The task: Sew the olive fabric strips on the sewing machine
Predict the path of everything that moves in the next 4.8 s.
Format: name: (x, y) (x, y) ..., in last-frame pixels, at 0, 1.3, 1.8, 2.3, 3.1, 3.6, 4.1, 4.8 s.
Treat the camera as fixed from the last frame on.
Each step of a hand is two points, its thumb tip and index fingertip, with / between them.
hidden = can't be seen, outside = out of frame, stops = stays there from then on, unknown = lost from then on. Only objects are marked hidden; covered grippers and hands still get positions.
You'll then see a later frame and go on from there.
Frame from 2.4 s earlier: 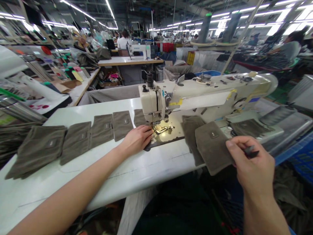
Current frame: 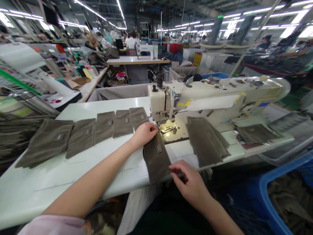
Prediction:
stack of olive fabric pieces: (47, 142) (47, 142) (47, 142) (47, 142) (47, 142) (41, 145) (46, 151) (36, 149)
olive fabric flap: (139, 118) (136, 120) (124, 119) (126, 122) (91, 138) (64, 132) (62, 143) (42, 143)
left hand: (155, 131)/(156, 133) (138, 133)/(142, 134) (119, 138)/(126, 136) (121, 137)/(123, 138) (76, 162)/(81, 159) (41, 159)/(47, 157) (31, 172)/(47, 163) outside/(0, 162)
right hand: (173, 172)/(169, 170) (131, 114)/(135, 110) (119, 110)/(122, 106) (119, 111)/(122, 107) (88, 127)/(92, 122) (67, 118)/(68, 115) (63, 135)/(67, 127) (51, 131)/(62, 128)

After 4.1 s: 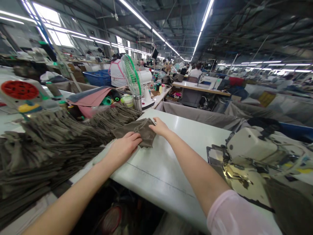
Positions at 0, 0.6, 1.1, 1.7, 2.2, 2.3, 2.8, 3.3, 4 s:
stack of olive fabric pieces: (134, 132) (132, 129) (137, 127) (135, 125) stops
olive fabric flap: (144, 132) (136, 127) (139, 125) (134, 125) stops
olive fabric flap: (218, 196) (218, 196) (218, 196) (220, 194) (223, 190) (222, 189) (220, 193) (217, 193) (214, 189)
left hand: (135, 144)/(141, 143) (121, 133)/(128, 131) (129, 140)/(139, 134) (219, 163)/(216, 163) (228, 163)/(222, 157) (230, 164)/(221, 157) (226, 164)/(224, 164) (221, 163)/(219, 166) (222, 161)/(218, 163)
right hand: (148, 127)/(151, 123) (147, 122)/(150, 122) (165, 160)/(166, 159) (249, 223)/(250, 224) (261, 229)/(261, 219) (260, 230)/(260, 219) outside outside (250, 232)/(243, 230)

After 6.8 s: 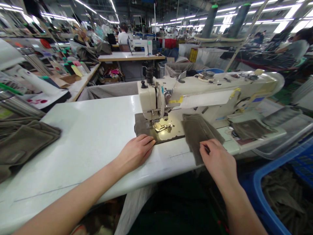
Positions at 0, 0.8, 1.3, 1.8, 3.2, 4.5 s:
olive fabric flap: (145, 129) (142, 122) (140, 119) (139, 118) (118, 122) (118, 122)
olive fabric flap: (198, 136) (198, 136) (200, 137) (194, 137) (152, 158) (150, 155)
left hand: (153, 148)/(156, 143) (151, 136)/(154, 134) (151, 131)/(153, 130) (150, 131)/(153, 128) (146, 133)/(146, 133) (150, 128)/(148, 131)
right hand: (203, 146)/(200, 146) (206, 143)/(207, 140) (208, 140)/(211, 138) (204, 142)/(204, 144) (175, 167)/(175, 168) (168, 169)/(163, 171)

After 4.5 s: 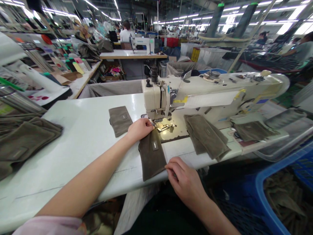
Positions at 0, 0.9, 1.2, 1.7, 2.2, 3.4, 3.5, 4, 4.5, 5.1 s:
olive fabric flap: (152, 154) (153, 153) (151, 143) (150, 137) (148, 131) (143, 118) (143, 118) (143, 116) (126, 117) (120, 122)
olive fabric flap: hidden hidden (207, 134) (207, 134) (207, 135) (206, 158) (206, 159) (202, 164) (186, 176) (156, 165)
left hand: (152, 128)/(150, 130) (151, 130)/(150, 127) (157, 177)/(165, 168) (160, 166)/(162, 156) (158, 155)/(160, 148) (154, 134)/(156, 131) (154, 133)/(155, 130) (153, 132)/(155, 129) (135, 134)/(137, 128) (147, 134)/(150, 136)
right hand: (170, 169)/(165, 170) (174, 171)/(164, 168) (178, 175)/(164, 168) (213, 142)/(212, 137) (218, 136)/(219, 139) (220, 152)/(220, 153) (220, 153)/(219, 153) (212, 154)/(213, 156) (200, 166)/(203, 169) (178, 164)/(174, 161)

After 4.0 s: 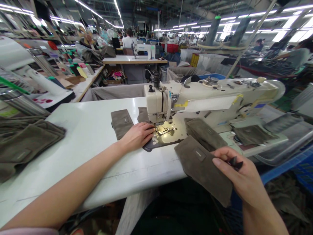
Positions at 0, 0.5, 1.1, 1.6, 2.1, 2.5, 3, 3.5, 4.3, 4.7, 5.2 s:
olive fabric flap: (144, 119) (128, 120) (122, 125) stops
olive fabric flap: (203, 167) (187, 178) (157, 168) (152, 161) (152, 159) (153, 157) (152, 156) (153, 155) (152, 143) (151, 138) (149, 132)
left hand: (154, 135)/(156, 132) (136, 137)/(139, 131) (149, 137)/(151, 139) (154, 133)/(151, 136) (154, 131)/(153, 134) (153, 130)/(152, 132) (153, 129)/(152, 132) (152, 131)/(151, 127) (160, 173)/(165, 165) (159, 165)/(163, 158) (157, 155)/(162, 150)
right hand: (212, 157)/(214, 159) (201, 169)/(204, 172) (179, 167)/(175, 164) (166, 179)/(164, 170) (173, 176)/(165, 175) (171, 174)/(165, 174) (170, 173)/(164, 175) (171, 174)/(164, 173) (195, 152)/(188, 147) (220, 139)/(221, 138) (230, 132)/(231, 132)

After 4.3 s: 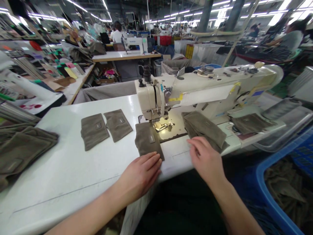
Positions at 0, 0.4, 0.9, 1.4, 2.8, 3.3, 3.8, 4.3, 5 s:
olive fabric flap: (148, 141) (147, 136) (145, 131) (142, 125) (138, 117) (121, 120) (119, 124) stops
olive fabric flap: (206, 130) (205, 130) (208, 124) (209, 137) (205, 145) (185, 165) (159, 166) (149, 161) (150, 156)
left hand: (159, 171)/(164, 162) (158, 163)/(162, 155) (156, 153)/(160, 147) (153, 145)/(157, 141) (150, 134)/(153, 129) (135, 135)/(136, 132) (144, 141)/(150, 144) (150, 132)/(151, 135) (149, 128)/(149, 130)
right hand: (193, 146)/(186, 142) (218, 131)/(219, 130) (228, 123)/(228, 123) (228, 132)/(227, 131) (221, 137)/(221, 135) (203, 159)/(202, 155) (186, 157)/(182, 156) (166, 177)/(163, 174) (171, 171)/(163, 172)

